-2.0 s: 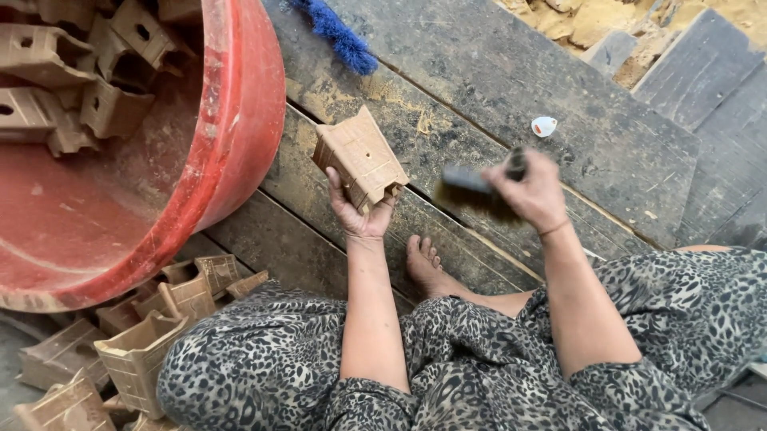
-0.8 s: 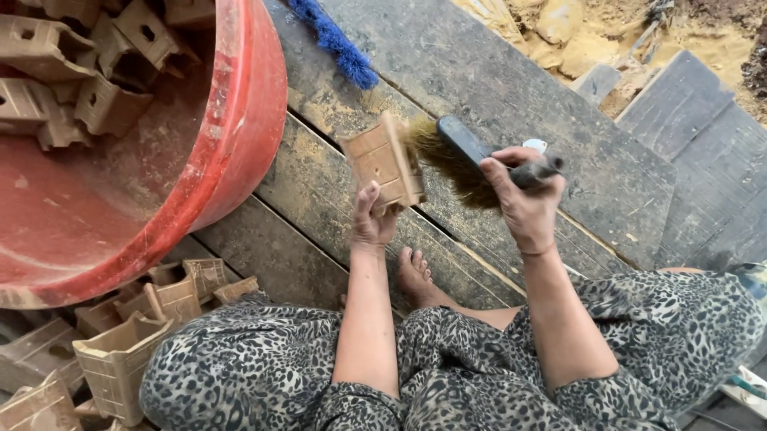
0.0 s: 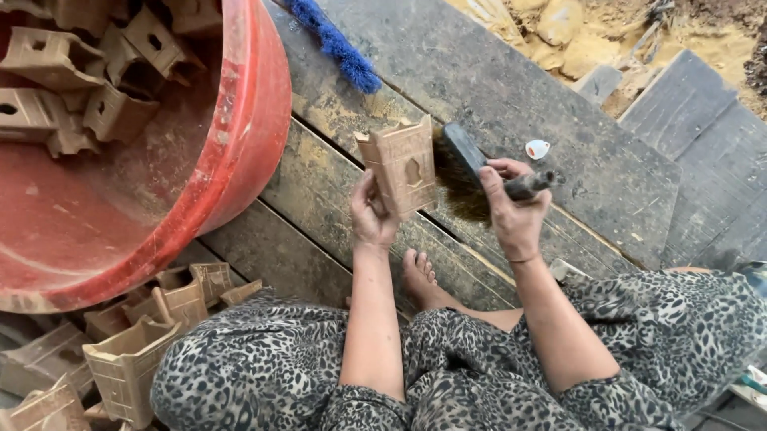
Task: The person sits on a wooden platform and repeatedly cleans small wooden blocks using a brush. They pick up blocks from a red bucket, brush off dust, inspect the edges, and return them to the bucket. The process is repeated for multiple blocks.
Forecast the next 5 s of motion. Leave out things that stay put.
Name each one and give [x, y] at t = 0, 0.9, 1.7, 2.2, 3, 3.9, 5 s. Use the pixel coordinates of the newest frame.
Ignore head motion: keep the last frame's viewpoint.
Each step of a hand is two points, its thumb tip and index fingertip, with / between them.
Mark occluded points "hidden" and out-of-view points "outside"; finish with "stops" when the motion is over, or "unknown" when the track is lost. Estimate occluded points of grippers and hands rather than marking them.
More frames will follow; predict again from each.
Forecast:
hand brush with dark handle and yellow-brown bristles: [471, 170] [489, 171] [492, 157] [476, 178] [530, 155] [523, 164] [462, 210]
hollow carved wooden block: [399, 166] [372, 174] [388, 173] [374, 166] outside stops
left hand: [371, 169]/[381, 164] [335, 183]/[350, 171] [344, 161]/[374, 165] [342, 164]/[377, 155] outside [80, 319]/[25, 313] [192, 74]/[180, 84]
right hand: [476, 166]/[484, 163] [495, 168]/[500, 168] [501, 164]/[512, 161] [500, 173]/[509, 169] [557, 151]/[562, 155] [548, 149]/[576, 165] [478, 195]/[478, 202]

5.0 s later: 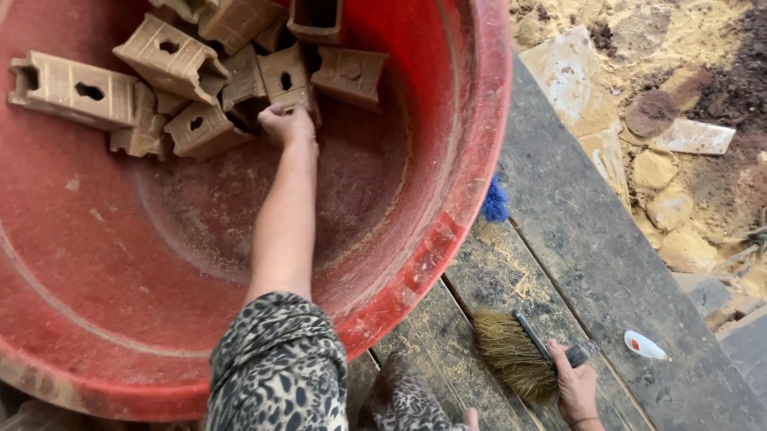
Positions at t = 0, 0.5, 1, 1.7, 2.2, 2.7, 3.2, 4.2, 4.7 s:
hand brush with dark handle and yellow-brown bristles: [527, 350] [522, 348] [588, 429] outside outside [696, 416] [635, 410] outside outside
hollow carved wooden block: [286, 81] [278, 86] [469, 294] outside [568, 414] [537, 418] [537, 379] [494, 389] [496, 384]
left hand: [300, 105]/[282, 108] [258, 108]/[236, 96] [377, 319]/[364, 270] outside/[628, 386] outside/[513, 351] outside/[493, 354] [523, 407]/[477, 334] [473, 390]/[479, 357] [482, 381]/[476, 351]
right hand: [551, 343]/[547, 349] [545, 339]/[543, 347] [607, 409]/[623, 371] outside outside [700, 425]/outside [651, 430]/[663, 413] outside outside

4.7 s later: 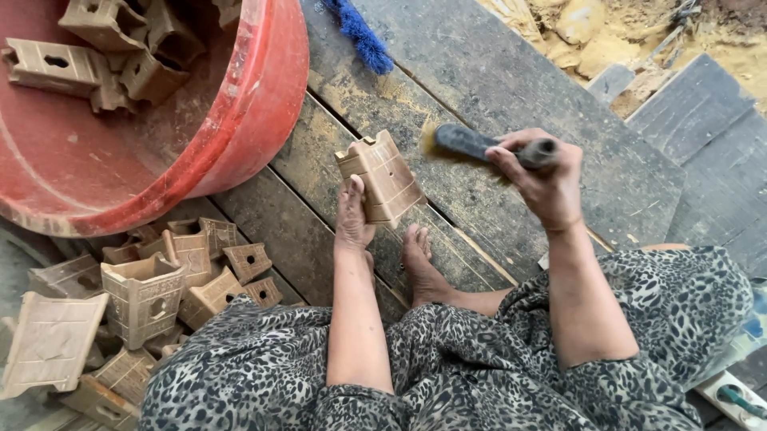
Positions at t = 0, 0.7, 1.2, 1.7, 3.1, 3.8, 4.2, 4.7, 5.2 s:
hand brush with dark handle and yellow-brown bristles: [477, 148] [455, 157] [447, 169] [488, 135] [478, 145] [438, 162] [475, 147] [451, 170] [485, 163]
hollow carved wooden block: [380, 178] [375, 161] [361, 154] [363, 171] [385, 185] [383, 175] [388, 177] [382, 179] [376, 181]
left hand: [355, 169]/[364, 160] [365, 168]/[336, 166] [351, 157]/[346, 161] [344, 170]/[353, 169] [352, 184]/[369, 165] [363, 170]/[382, 164] [378, 185]/[376, 161] [377, 189]/[370, 168] [361, 191]/[359, 170]
right hand: [484, 157]/[493, 155] [464, 151]/[466, 144] [460, 169]/[459, 159] [500, 135]/[503, 129] [484, 146]/[502, 156] [440, 169]/[446, 155] [484, 148]/[491, 143] [456, 152]/[462, 159] [499, 155]/[502, 156]

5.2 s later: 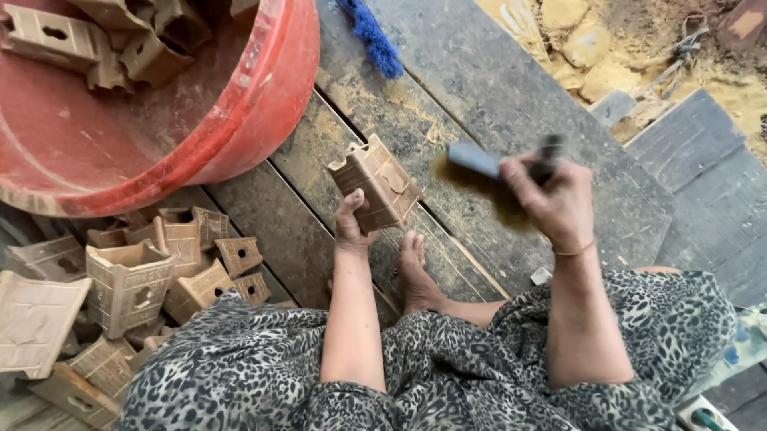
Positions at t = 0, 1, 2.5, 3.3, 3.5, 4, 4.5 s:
hand brush with dark handle and yellow-brown bristles: [491, 175] [454, 153] [448, 159] [431, 171] [510, 138] [503, 127] [444, 164]
hollow carved wooden block: [376, 183] [393, 167] [392, 172] [374, 162] [365, 168] [370, 169] [373, 169]
left hand: [361, 193]/[361, 171] [380, 189]/[365, 158] [382, 177]/[372, 146] [350, 163]/[375, 153] [332, 171]/[364, 160] [340, 164]/[371, 154] [343, 169]/[370, 156]
right hand: [506, 168]/[508, 169] [468, 157]/[473, 142] [445, 173]/[452, 156] [431, 183]/[438, 166] [498, 140]/[503, 135] [528, 131]/[531, 126] [464, 164]/[473, 163]

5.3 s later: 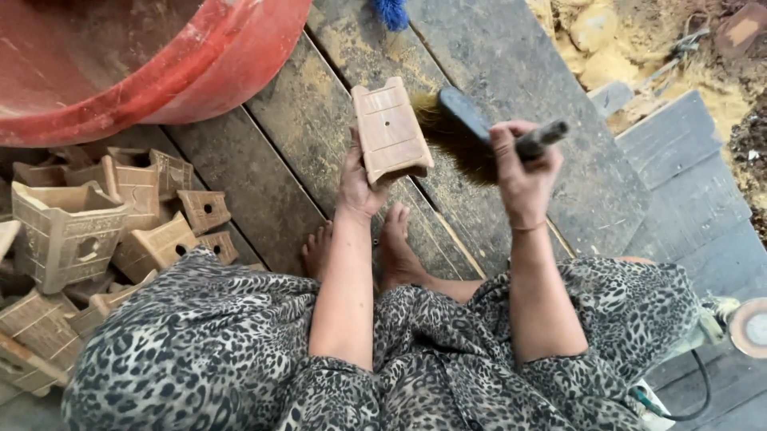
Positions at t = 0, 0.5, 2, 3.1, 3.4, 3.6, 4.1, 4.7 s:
hand brush with dark handle and yellow-brown bristles: [470, 129] [466, 139] [552, 90] [525, 113] [496, 116] [461, 146] [532, 121] [455, 131]
hollow carved wooden block: [389, 129] [385, 160] [418, 149] [415, 144] [400, 147] [400, 147] [400, 149] [393, 138]
left hand: [353, 125]/[385, 122] [361, 136]/[395, 107] [426, 175]/[402, 124] [413, 174]/[400, 113] [414, 166]/[372, 108] [420, 161]/[378, 106] [415, 154]/[381, 106] [369, 135]/[367, 114]
right hand: [486, 129]/[491, 130] [491, 128]/[496, 132] [566, 94]/[574, 96] [549, 116]/[553, 121] [527, 118]/[533, 122] [540, 120]/[551, 122] [584, 120]/[571, 124] [468, 138]/[480, 131]

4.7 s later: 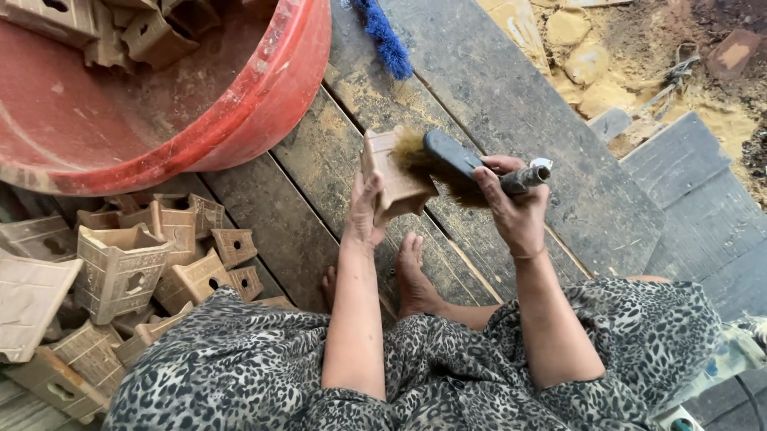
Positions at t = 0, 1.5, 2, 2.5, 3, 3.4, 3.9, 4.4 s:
hand brush with dark handle and yellow-brown bristles: [453, 164] [539, 136] [516, 150] [502, 160] [492, 191] [482, 204] [477, 210] [472, 196]
hollow carved wooden block: [397, 174] [285, 165] outside outside outside hidden hidden hidden
hollow carved wooden block: hidden hidden hidden hidden [280, 0] [280, 0] outside [263, 16]
left hand: [377, 172]/[375, 154] [291, 140]/[313, 116] outside/[47, 414] outside/[240, 405] [260, 379]/[246, 348] [204, 57]/[184, 30] [307, 19]/[324, 1] [263, 28]/[268, 18]
right hand: [465, 170]/[476, 164] [568, 128]/[583, 142] [541, 145]/[546, 148] [526, 151]/[546, 157] [510, 175]/[516, 180] [503, 193]/[506, 198] [498, 203]/[500, 205] [493, 193]/[493, 194]

